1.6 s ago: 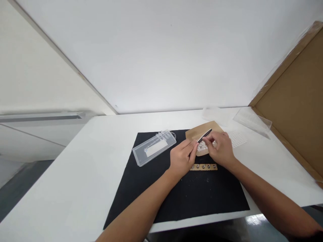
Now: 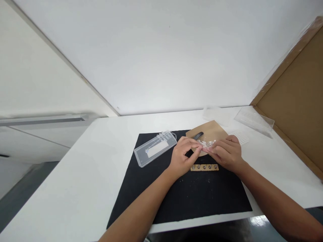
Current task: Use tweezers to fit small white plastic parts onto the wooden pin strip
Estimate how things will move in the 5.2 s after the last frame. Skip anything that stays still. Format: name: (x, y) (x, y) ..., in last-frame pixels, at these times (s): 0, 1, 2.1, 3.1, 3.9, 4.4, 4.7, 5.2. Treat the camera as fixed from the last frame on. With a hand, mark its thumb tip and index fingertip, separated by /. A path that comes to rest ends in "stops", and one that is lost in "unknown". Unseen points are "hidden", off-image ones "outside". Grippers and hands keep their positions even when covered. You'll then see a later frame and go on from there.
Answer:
small clear nail tip: (203, 148) (208, 155) (197, 159) (196, 163) (196, 162) (196, 162) (196, 163) hidden
left hand: (202, 147)/(204, 149) (207, 157)/(206, 150) (194, 151)/(193, 152) (193, 154)/(191, 153) stops
right hand: (206, 150)/(215, 155) (205, 157)/(212, 156) (197, 171)/(205, 162) (196, 170)/(203, 163) (196, 169)/(203, 165) (196, 169)/(204, 165) (196, 170)/(203, 164) (199, 169)/(201, 168)

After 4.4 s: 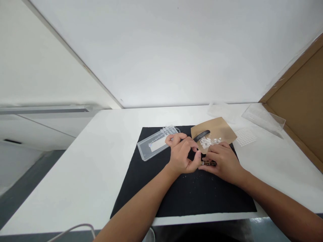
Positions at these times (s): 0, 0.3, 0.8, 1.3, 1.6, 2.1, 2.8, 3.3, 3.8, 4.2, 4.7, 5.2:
left hand: (198, 151)/(196, 150) (197, 150)/(197, 150) (197, 151)/(197, 150) (195, 145)/(194, 147) (188, 135)/(186, 135) (170, 132)/(168, 129) (176, 131)/(173, 133) (176, 128)/(173, 131) (171, 126)/(171, 129) (172, 128)/(173, 128) (172, 128)/(172, 127) (176, 125)/(175, 125)
right hand: (200, 166)/(208, 162) (200, 167)/(208, 161) (203, 167)/(205, 165) (203, 166)/(207, 167) (203, 166)/(209, 167) (203, 166)/(208, 167) (203, 166)/(208, 167) (203, 166)/(208, 167) (203, 167)/(209, 167) (203, 167)/(209, 167) (203, 166)/(208, 167) (208, 157)/(210, 158)

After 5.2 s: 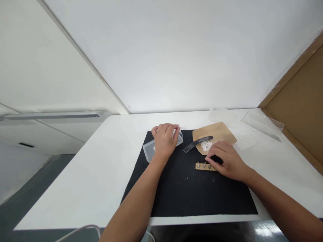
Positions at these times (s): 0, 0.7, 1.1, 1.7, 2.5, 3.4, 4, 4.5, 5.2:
clear plastic strip of nail tips: (178, 131) (198, 148) (205, 151) (212, 153) (209, 143) (208, 142) (198, 128) (168, 122) (169, 129)
left hand: (179, 128)/(178, 129) (197, 136)/(193, 133) (203, 140)/(199, 138) (206, 148)/(205, 146) (202, 146)/(201, 145) (201, 142)/(200, 141) (188, 132)/(187, 131) (162, 124)/(162, 125) (162, 130)/(161, 129)
right hand: (208, 158)/(210, 159) (209, 157)/(209, 139) (202, 168)/(208, 143) (206, 161)/(210, 145) (218, 145)/(215, 146) (220, 144)/(218, 145) (222, 143)/(226, 134) (222, 145)/(232, 135) (221, 146)/(229, 137)

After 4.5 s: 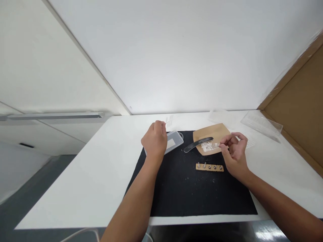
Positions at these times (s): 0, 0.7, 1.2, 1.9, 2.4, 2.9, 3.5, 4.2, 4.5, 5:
dark gray curved nail file: (197, 143) (197, 143) (197, 143) (197, 143) (197, 143) (197, 143) (198, 142) (204, 138) (212, 142) (214, 141)
clear plastic strip of nail tips: (169, 123) (169, 130) (167, 132) (164, 133) stops
small clear nail tip: (220, 145) (219, 146) (218, 146) (217, 146) (210, 149) (209, 153) (219, 142) stops
left hand: (163, 125)/(163, 126) (163, 131)/(162, 129) (161, 135)/(162, 133) (183, 131)/(185, 131) (207, 155)/(212, 155) (207, 155)/(208, 156) (199, 146)/(193, 143) (199, 143)/(199, 141) (204, 148)/(205, 145) (205, 150)/(206, 145)
right hand: (222, 145)/(232, 135) (220, 147)/(229, 137) (220, 147)/(226, 138) (218, 146)/(219, 141) (213, 150)/(211, 149) (212, 153)/(211, 154) (221, 142)/(221, 143) (222, 139)/(223, 141) (222, 142)/(223, 143) (221, 142)/(221, 145)

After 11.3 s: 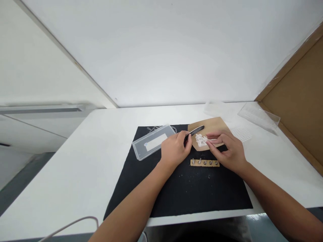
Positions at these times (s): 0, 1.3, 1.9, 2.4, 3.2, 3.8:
small clear nail tip: (207, 141) (205, 158) (204, 161) stops
right hand: (210, 143)/(214, 146) (207, 159)/(207, 158) (207, 165)/(209, 165) (205, 167)/(213, 167) (204, 167)/(210, 166) (205, 166)/(211, 166)

